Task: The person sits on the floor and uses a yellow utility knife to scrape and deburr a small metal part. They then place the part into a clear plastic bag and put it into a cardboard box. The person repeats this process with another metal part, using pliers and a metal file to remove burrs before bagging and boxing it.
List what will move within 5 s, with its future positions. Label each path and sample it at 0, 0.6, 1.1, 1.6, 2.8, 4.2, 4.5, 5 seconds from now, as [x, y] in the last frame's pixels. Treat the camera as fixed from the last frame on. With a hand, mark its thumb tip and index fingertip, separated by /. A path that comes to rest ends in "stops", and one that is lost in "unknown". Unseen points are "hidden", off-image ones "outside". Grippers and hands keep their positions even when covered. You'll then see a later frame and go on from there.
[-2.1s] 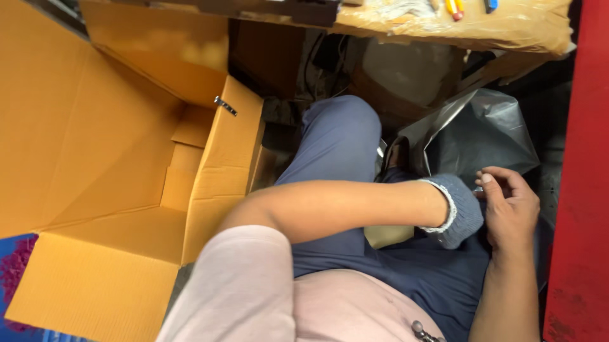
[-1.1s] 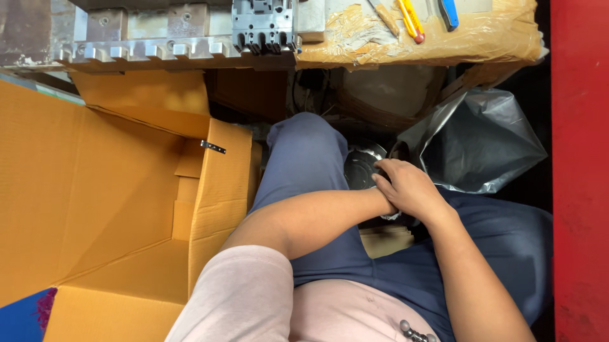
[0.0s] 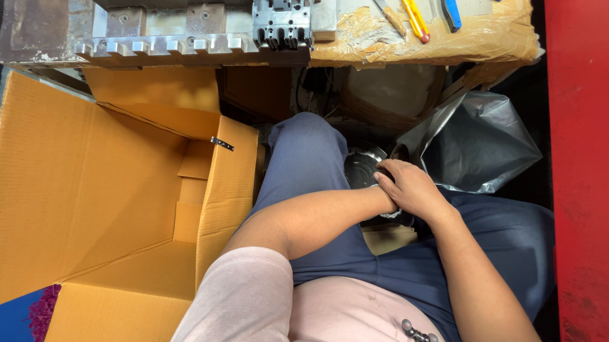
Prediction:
red sliding machine door: [580, 171] [580, 171] [580, 171] [580, 171] outside outside outside outside
grey molded breaker housing: hidden hidden hidden hidden hidden hidden outside [464, 175]
left hand: [405, 216]/[399, 210] [402, 217]/[398, 211] [409, 219]/[406, 212] [419, 230]/[418, 224] outside outside outside outside
right hand: [378, 176]/[380, 167] [376, 175]/[379, 166] [418, 189]/[418, 174] outside outside outside outside [472, 183]/[477, 179]

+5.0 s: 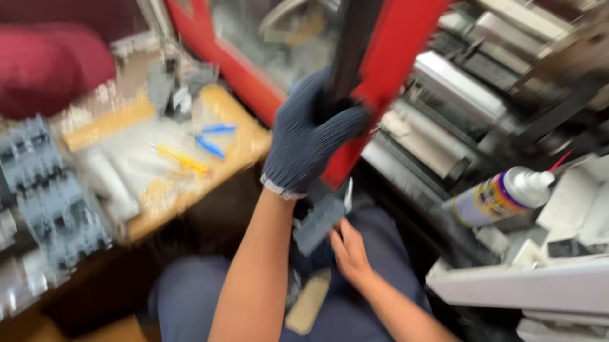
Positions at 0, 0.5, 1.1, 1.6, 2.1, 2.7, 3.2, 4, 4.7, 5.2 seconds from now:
red sliding machine door: [295, 62] [352, 173] [336, 203] stops
grey molded breaker housing: [320, 224] [302, 245] [230, 232] [230, 243] [232, 254] [247, 245] [238, 254] [303, 235] [238, 246] [250, 246]
blue-handled cutting pliers: [211, 138] [211, 138] [211, 138] [252, 149] [274, 267] [282, 270] [288, 259] [327, 212] [281, 271] [288, 281]
left hand: [360, 114]/[346, 78] [420, 285]/[395, 205] [248, 236]/[225, 222] [229, 232]/[228, 215] [203, 243]/[225, 213] [261, 260]/[244, 218] [214, 245]/[232, 216] [300, 268]/[281, 220] [240, 252]/[246, 223] [258, 268]/[252, 226]
right hand: [328, 226]/[330, 220] [314, 256]/[317, 243] [241, 184]/[241, 171] [254, 161]/[256, 142] [273, 285]/[276, 250] [277, 283]/[282, 255] [287, 271]/[285, 250] [327, 206]/[320, 207] [281, 288]/[282, 257] [285, 289]/[275, 269]

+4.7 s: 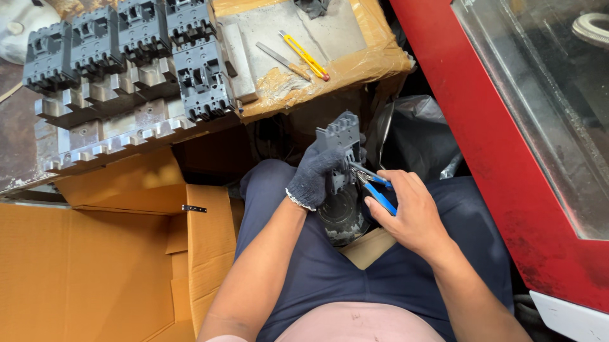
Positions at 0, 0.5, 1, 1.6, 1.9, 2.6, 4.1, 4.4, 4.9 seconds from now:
grey molded breaker housing: [340, 148] [352, 152] [338, 147] [367, 156] [364, 155] [355, 144] [302, 63] [302, 59] [301, 51]
blue-handled cutting pliers: [375, 186] [376, 199] [401, 165] [339, 45] [346, 38] stops
flat metal file: [284, 62] [284, 62] [284, 62] [284, 62] [284, 62] [358, 114] [321, 106] [316, 94] [334, 138]
left hand: [342, 152]/[352, 131] [355, 173]/[358, 135] [337, 138]/[341, 122] [371, 174]/[362, 138] [368, 173]/[359, 138] [356, 156]/[352, 137] [316, 77]/[314, 51] [313, 72]/[311, 49] [311, 71]/[309, 44]
right hand: [368, 201]/[379, 174] [370, 205]/[365, 185] [407, 162]/[398, 162] [325, 70]/[334, 51] [327, 55]/[329, 45] [368, 138]/[361, 127] [325, 113]/[322, 127] [319, 99]/[316, 114] [342, 146]/[339, 159]

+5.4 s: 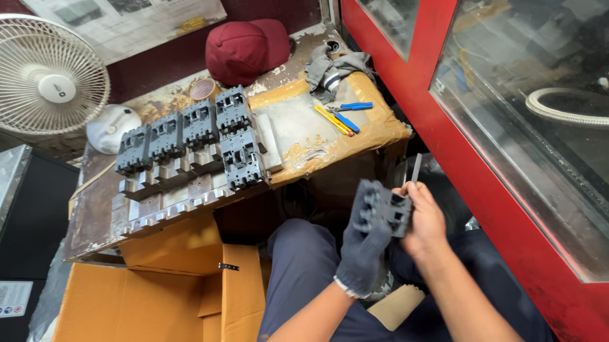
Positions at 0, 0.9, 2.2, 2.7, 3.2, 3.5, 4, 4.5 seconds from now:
grey molded breaker housing: [383, 210] [315, 140] [310, 125] [310, 135] [353, 216] [341, 215] [364, 208] [359, 206]
flat metal file: [415, 174] [372, 181] [324, 150] [381, 215] [397, 211] [401, 207] [304, 143] [305, 138]
left hand: [380, 217]/[371, 186] [321, 141]/[315, 121] [316, 136]/[313, 119] [319, 140]/[309, 118] [345, 218]/[342, 197] [343, 227]/[330, 190] [366, 207]/[364, 203] [364, 202]/[360, 200]
right hand: [411, 183]/[405, 189] [380, 195]/[374, 204] [324, 155]/[323, 166] [388, 221]/[384, 230] [403, 223]/[399, 230] [403, 221]/[397, 218] [321, 148]/[318, 135] [328, 135]/[327, 122]

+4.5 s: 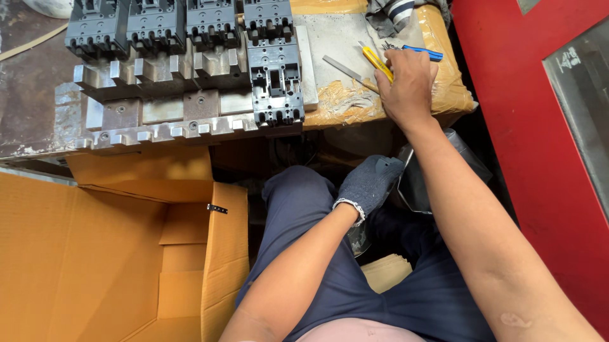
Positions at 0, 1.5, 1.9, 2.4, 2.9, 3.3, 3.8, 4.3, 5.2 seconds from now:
grey molded breaker housing: [388, 167] [385, 192] [373, 178] [375, 176] [370, 174] [363, 166] [368, 165] [366, 164] [357, 168]
yellow utility knife: [377, 63] [408, 215] [396, 203] [375, 202] [370, 202] [353, 227] [370, 215] [365, 212] [385, 194]
left hand: [400, 165]/[387, 161] [372, 157]/[394, 164] [362, 153]/[382, 153] [367, 153]/[381, 150] [361, 154]/[370, 147] [355, 150]/[364, 145] [359, 155]/[374, 138] [357, 156]/[369, 136] [339, 148]/[354, 137]
right hand: [377, 75]/[385, 59] [401, 223]/[418, 213] [408, 215]/[407, 209] [390, 212]/[392, 213] [385, 214]/[386, 219] [364, 239]/[366, 238] [376, 224]/[378, 219] [373, 225]/[376, 218] [400, 206]/[404, 192]

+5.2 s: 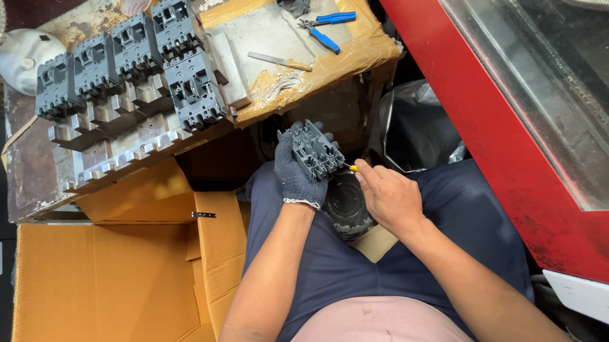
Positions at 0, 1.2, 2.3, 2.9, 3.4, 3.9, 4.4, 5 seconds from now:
grey molded breaker housing: [312, 150] [324, 148] [339, 156] [334, 156] [368, 202] [327, 159] [330, 159] [344, 166]
yellow utility knife: [353, 168] [371, 166] [353, 176] [389, 160] [406, 157] [358, 195] [359, 185] [352, 177]
left hand: [286, 136]/[302, 122] [294, 140]/[316, 112] [330, 156]/[336, 120] [303, 145]/[328, 114] [364, 170]/[382, 170] [299, 140]/[325, 113] [307, 149]/[328, 113] [333, 167]/[345, 122]
right hand: [357, 176]/[358, 161] [362, 176]/[359, 167] [357, 187]/[371, 194] [379, 171]/[381, 168] [384, 177]/[389, 153] [361, 199]/[362, 196] [362, 195]/[363, 188] [357, 190]/[370, 197]

